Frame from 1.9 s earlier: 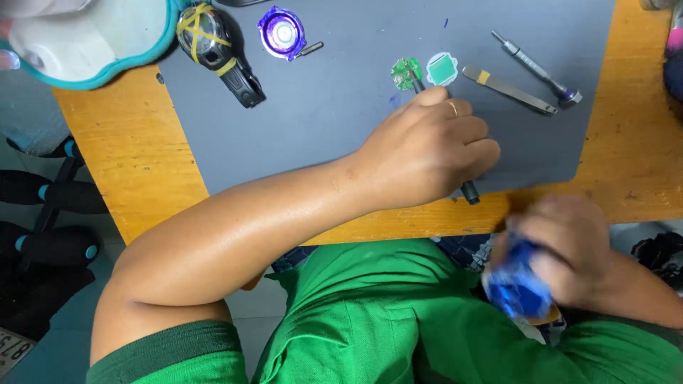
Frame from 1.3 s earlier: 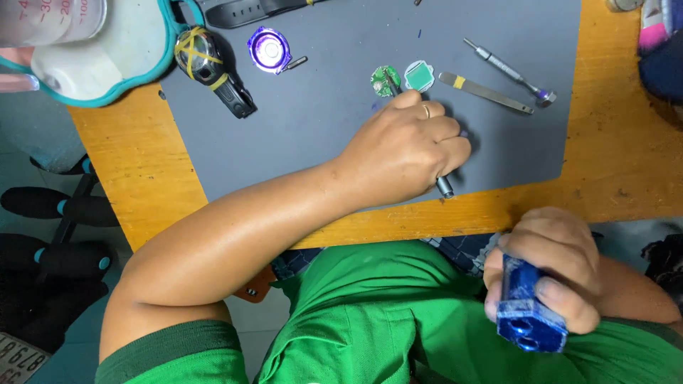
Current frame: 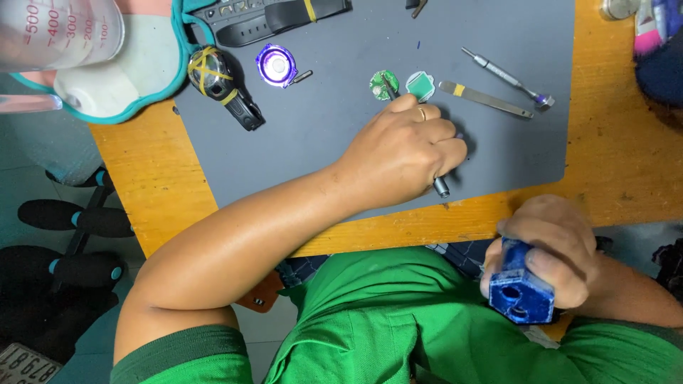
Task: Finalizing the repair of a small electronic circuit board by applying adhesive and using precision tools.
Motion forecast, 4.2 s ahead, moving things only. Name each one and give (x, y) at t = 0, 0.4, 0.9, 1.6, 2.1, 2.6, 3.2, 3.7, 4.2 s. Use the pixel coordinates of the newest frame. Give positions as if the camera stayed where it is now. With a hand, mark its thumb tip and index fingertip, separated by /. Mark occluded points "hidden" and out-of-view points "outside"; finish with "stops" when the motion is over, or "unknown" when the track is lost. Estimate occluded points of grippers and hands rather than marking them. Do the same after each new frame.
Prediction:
blue hexagonal metal tool: (520, 286) (498, 254) (513, 280) (495, 232) (487, 214) (487, 214) (513, 199) (512, 191) (542, 174)
dark gray precision screwdriver: (415, 139) (415, 134) (410, 132) (399, 128) (392, 115) (391, 112) (402, 105) (397, 102) (399, 99)
left hand: (441, 140)/(429, 166) (440, 136)/(428, 163) (436, 140)/(424, 159) (436, 121)/(424, 154) (408, 123)/(412, 143) (406, 125)/(410, 135) (428, 111)/(435, 113) (424, 108)/(431, 110) (421, 103)/(430, 103)
right hand: (471, 264)/(531, 257) (483, 245)/(502, 216) (480, 256)/(523, 247) (484, 250)/(503, 192) (471, 213)/(489, 175) (471, 219)/(495, 175) (487, 217)/(518, 161) (486, 215)/(515, 154) (502, 184)/(550, 143)

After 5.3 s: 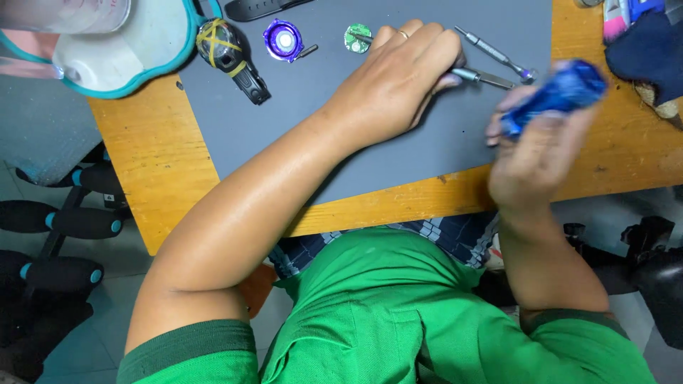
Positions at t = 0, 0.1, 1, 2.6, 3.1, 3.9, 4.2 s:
blue hexagonal metal tool: (555, 98) (619, 115) (557, 88) (564, 101) (573, 112) (534, 170) (537, 174)
dark gray precision screwdriver: (418, 60) (412, 57) (392, 47) (469, 83) (482, 88) (445, 114) (447, 120)
small round green circuit board: (359, 38) (359, 38) (359, 38) hidden (347, 39) (361, 62) (367, 61)
left hand: (465, 81)/(444, 72) (456, 77)/(438, 71) (432, 63)/(417, 63) unknown
right hand: (553, 106)/(556, 72) (638, 130)/(654, 82) (563, 103)/(574, 53) (509, 90)/(534, 76) (522, 97)/(547, 84) (483, 153)/(496, 121) (485, 172)/(507, 128)

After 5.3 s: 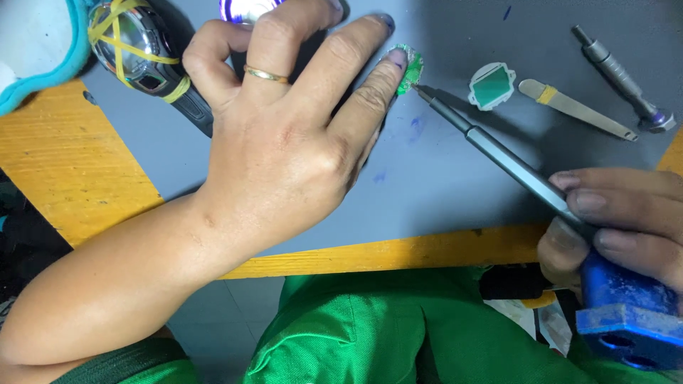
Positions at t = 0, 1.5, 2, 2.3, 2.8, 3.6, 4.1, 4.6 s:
blue hexagonal metal tool: (630, 315) (580, 360) (560, 369) (555, 357) (547, 357) (533, 360) (601, 312) (599, 378)
dark gray precision screwdriver: (507, 162) (545, 268) (523, 269) (522, 252) (514, 245) (497, 232) (509, 237) (506, 234)
small round green circuit board: (407, 69) (424, 104) (419, 96) (417, 102) (414, 114) (399, 94) (407, 92) (411, 94)
left hand: (392, 66)/(388, 51) (433, 186)/(514, 188) (424, 149)/(565, 106) (422, 138)/(554, 93) (510, 228)/(565, 199) (422, 192)/(512, 195) (421, 191)/(507, 195) (426, 191)/(506, 194)
right hand: (610, 266)/(592, 208) (567, 285)/(592, 301) (567, 301)/(577, 311) (559, 279)/(572, 296) (556, 287)/(560, 296) (519, 285)/(548, 294) (522, 294)/(613, 263) (532, 327)/(595, 319)

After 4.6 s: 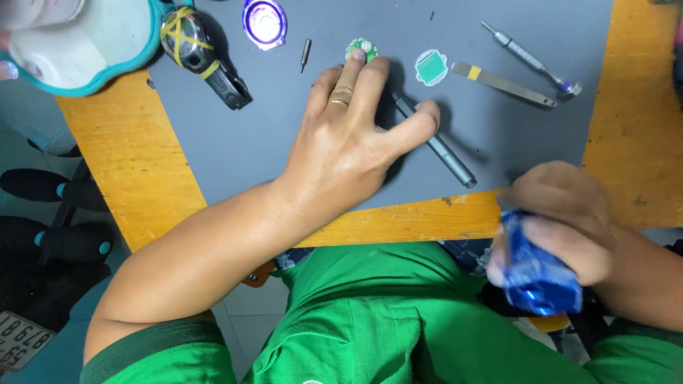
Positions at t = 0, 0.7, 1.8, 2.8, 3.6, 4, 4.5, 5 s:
blue hexagonal metal tool: (537, 272) (486, 199) (486, 186) (539, 217) (531, 207) (451, 134) (436, 139) (436, 139)
dark gray precision screwdriver: (432, 137) (436, 133) (431, 112) (421, 119) (406, 102) (422, 143) (512, 95) (499, 63)
small round green circuit board: (362, 52) (362, 47) (359, 35) (362, 35) (362, 35) (362, 35) (359, 32) (371, 51)
left hand: (373, 109)/(426, 105) (371, 108)/(428, 103) (369, 105)/(418, 97) (395, 114)/(430, 108) (386, 100)/(415, 93) (416, 133)/(427, 133) (382, 78)/(370, 35) (362, 69)/(352, 31)
right hand: (485, 247)/(523, 218) (473, 230)/(495, 182) (487, 236)/(517, 215) (484, 216)/(521, 176) (486, 235)/(509, 166) (469, 137)/(460, 107) (540, 143)/(519, 95) (525, 74)/(517, 53)

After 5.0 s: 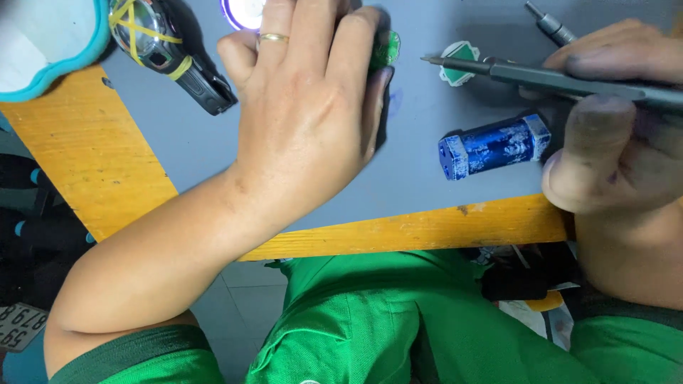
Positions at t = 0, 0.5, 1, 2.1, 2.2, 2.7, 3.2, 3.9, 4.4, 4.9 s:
dark gray precision screwdriver: (560, 82) (571, 98) (553, 107) (529, 140) (540, 135) (514, 145) (507, 191) (508, 164) (457, 154) (454, 157)
small round green circuit board: (386, 49) (433, 91) (431, 98) (457, 130) (456, 132) (463, 135) (464, 140) (392, 81) (388, 77) (398, 73)
left hand: (375, 75)/(365, 29) (424, 95)/(437, 60) (420, 97)/(433, 69) (435, 135)/(455, 114) (433, 136)/(457, 118) (447, 148)/(446, 138) (449, 174)/(469, 110) (391, 101)/(382, 48) (389, 95)/(366, 64) (385, 101)/(391, 70)
right hand: (600, 105)/(583, 68) (664, 124)/(619, 83) (587, 100)/(565, 87) (449, 151)/(489, 111) (465, 134)/(490, 115) (485, 146)/(487, 120) (502, 181)/(487, 146) (479, 179)/(486, 156) (450, 179)/(439, 154) (456, 173)/(438, 155)

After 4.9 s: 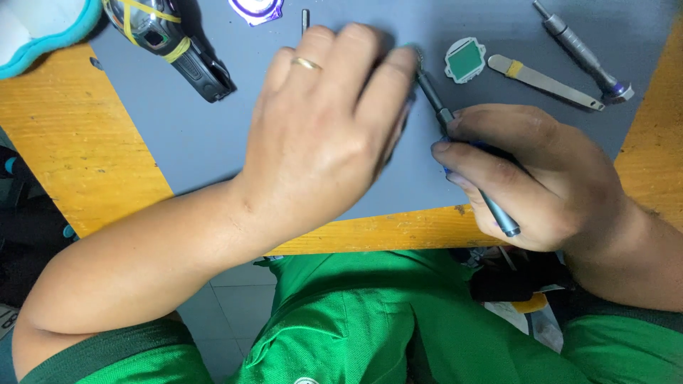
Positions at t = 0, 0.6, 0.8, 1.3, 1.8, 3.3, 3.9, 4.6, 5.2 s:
blue hexagonal metal tool: (475, 153) (482, 155) (486, 154) (495, 341) (493, 325) (471, 267) (473, 260) (473, 301) (466, 216)
dark gray precision screwdriver: (465, 149) (455, 169) (450, 175) (452, 171) (458, 170) (443, 154) (426, 146) (427, 155) (422, 130)
left hand: (403, 87)/(411, 55) (436, 153)/(459, 128) (433, 161)/(460, 133) (441, 163)/(468, 133) (447, 156)/(471, 132) (430, 122)/(448, 121) (408, 122)/(437, 110) (390, 118)/(435, 112) (384, 114)/(429, 95)
right hand: (466, 166)/(450, 146) (471, 181)/(496, 148) (492, 180)/(515, 135) (511, 335)/(520, 343) (512, 326)/(517, 325) (503, 266)/(483, 237) (503, 254)/(486, 223) (500, 293)/(501, 274) (465, 273)/(489, 245)

